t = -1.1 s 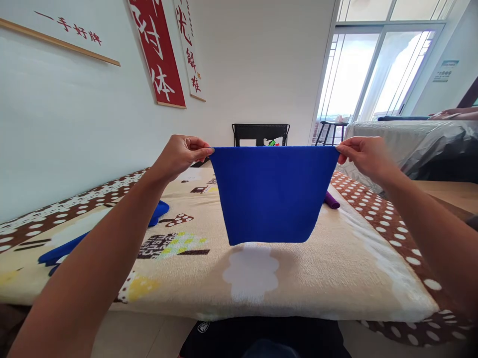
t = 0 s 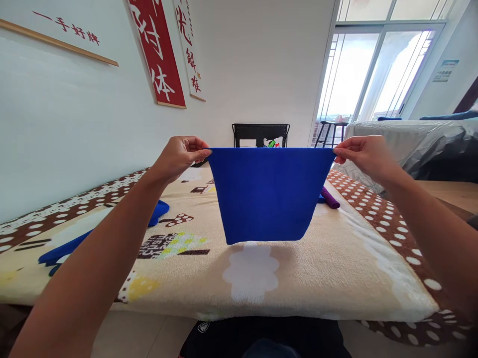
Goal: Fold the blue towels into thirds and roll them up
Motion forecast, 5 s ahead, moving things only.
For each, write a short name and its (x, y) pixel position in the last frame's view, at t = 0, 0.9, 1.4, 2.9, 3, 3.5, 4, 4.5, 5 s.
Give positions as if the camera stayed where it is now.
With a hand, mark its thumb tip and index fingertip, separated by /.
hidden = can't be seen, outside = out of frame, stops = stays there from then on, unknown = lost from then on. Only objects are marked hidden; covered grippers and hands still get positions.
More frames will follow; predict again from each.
blue towel: (269, 195) (263, 208) (262, 188) (263, 241) (264, 240) (264, 242) (264, 246) stops
left hand: (213, 154)/(209, 153) (219, 154)/(212, 152) (217, 192)/(211, 192) (221, 273)/(214, 279) (221, 273)/(214, 279) (215, 277)/(208, 283) (213, 284)/(205, 292) (237, 265)/(248, 252) (254, 267)/(253, 249)
right hand: (333, 151)/(334, 153) (317, 159)/(320, 160) (315, 184)/(316, 183) (312, 272)/(319, 277) (312, 272)/(320, 278) (315, 278)/(323, 284) (317, 285)/(326, 290) (281, 258)/(275, 250) (278, 264)/(279, 248)

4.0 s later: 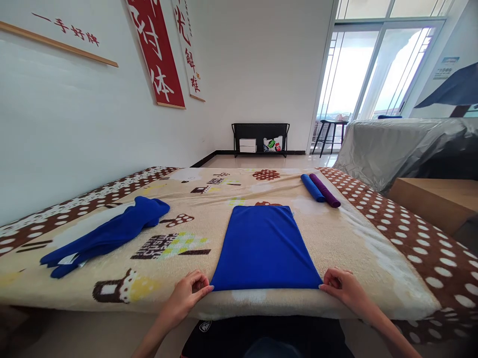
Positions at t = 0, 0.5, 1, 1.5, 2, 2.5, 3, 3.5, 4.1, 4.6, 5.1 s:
left hand: (215, 284)/(207, 292) (238, 264)/(249, 252) (255, 266)/(254, 248) (233, 274)/(231, 253) (233, 274)/(232, 253) unknown
right hand: (319, 284)/(327, 289) (282, 258)/(276, 250) (279, 264)/(280, 247) (296, 270)/(298, 251) (296, 270)/(299, 251) (296, 270)/(299, 251) (295, 270)/(299, 250) (296, 269)/(299, 251) (273, 240)/(275, 227) (265, 229)/(264, 219) (278, 213)/(283, 207)

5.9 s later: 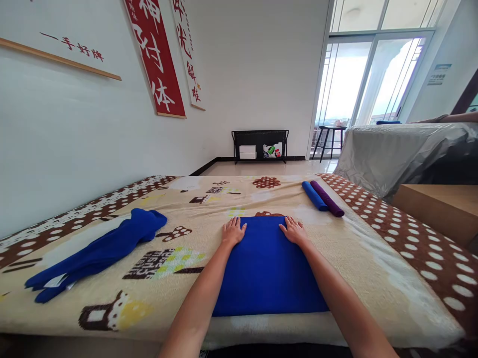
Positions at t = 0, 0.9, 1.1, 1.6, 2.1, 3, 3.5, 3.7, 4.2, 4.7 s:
left hand: (245, 224)/(240, 219) (247, 229)/(245, 221) (263, 240)/(264, 229) (266, 283)/(271, 263) (257, 303)/(262, 277) (262, 313)/(268, 287) (214, 326)/(228, 306) (206, 324)/(222, 310) (205, 318)/(217, 310) (203, 319)/(216, 314)
right hand: (281, 225)/(285, 218) (279, 228)/(281, 218) (270, 239)/(267, 229) (272, 280)/(267, 262) (284, 303)/(280, 275) (277, 310)/(268, 287) (316, 324)/(302, 305) (326, 321)/(312, 305) (332, 315)/(322, 307) (335, 315)/(325, 308)

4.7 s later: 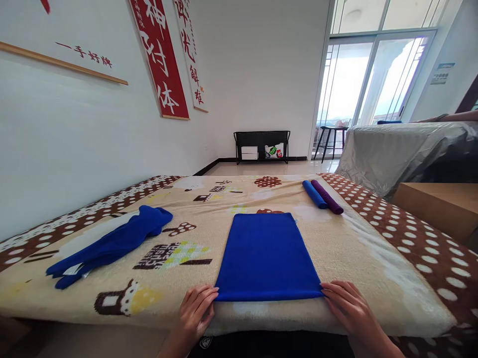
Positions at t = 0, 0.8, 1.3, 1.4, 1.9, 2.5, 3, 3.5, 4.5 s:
left hand: (209, 300)/(221, 296) (214, 295)/(215, 297) (212, 292)/(215, 291) (212, 293)/(219, 291) (229, 288)/(225, 288) (240, 308)/(252, 287) (231, 312)/(242, 289) (212, 301)/(222, 289) (209, 301)/(214, 299)
right hand: (330, 300)/(321, 293) (325, 290)/(324, 294) (325, 287)/(320, 284) (326, 288)/(317, 287) (306, 286)/(311, 284) (292, 309)/(284, 286) (300, 311)/(295, 287) (321, 296)/(313, 285) (328, 297)/(323, 295)

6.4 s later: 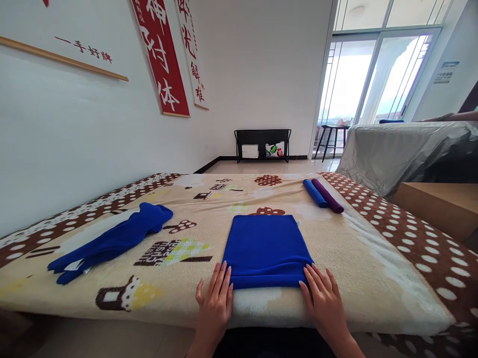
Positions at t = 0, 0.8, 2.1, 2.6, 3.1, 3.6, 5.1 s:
left hand: (229, 289)/(235, 269) (248, 285)/(253, 268) (257, 280)/(260, 263) (226, 279)/(231, 262) (223, 294)/(238, 278) (222, 279)/(228, 269) (243, 278)/(245, 264)
right hand: (300, 286)/(299, 269) (287, 283)/(285, 267) (283, 277)/(279, 261) (309, 277)/(307, 259) (313, 286)/(303, 276) (314, 275)/(308, 268) (298, 275)/(296, 261)

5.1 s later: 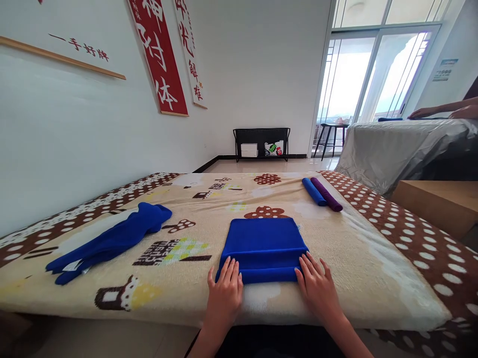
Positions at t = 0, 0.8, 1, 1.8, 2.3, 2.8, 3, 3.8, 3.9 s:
left hand: (241, 276)/(244, 263) (237, 269)/(239, 256) (264, 272)/(269, 256) (225, 277)/(235, 264) (225, 280)/(238, 269) (224, 284)/(233, 283) (234, 280)/(245, 272) (251, 281)/(258, 266) (262, 284)/(269, 270)
right hand: (296, 273)/(295, 259) (301, 266)/(302, 252) (278, 269)/(271, 255) (310, 273)/(304, 258) (309, 273)/(300, 267) (311, 277)/(306, 282) (303, 275)/(294, 272) (290, 277)/(282, 265) (282, 279)/(273, 270)

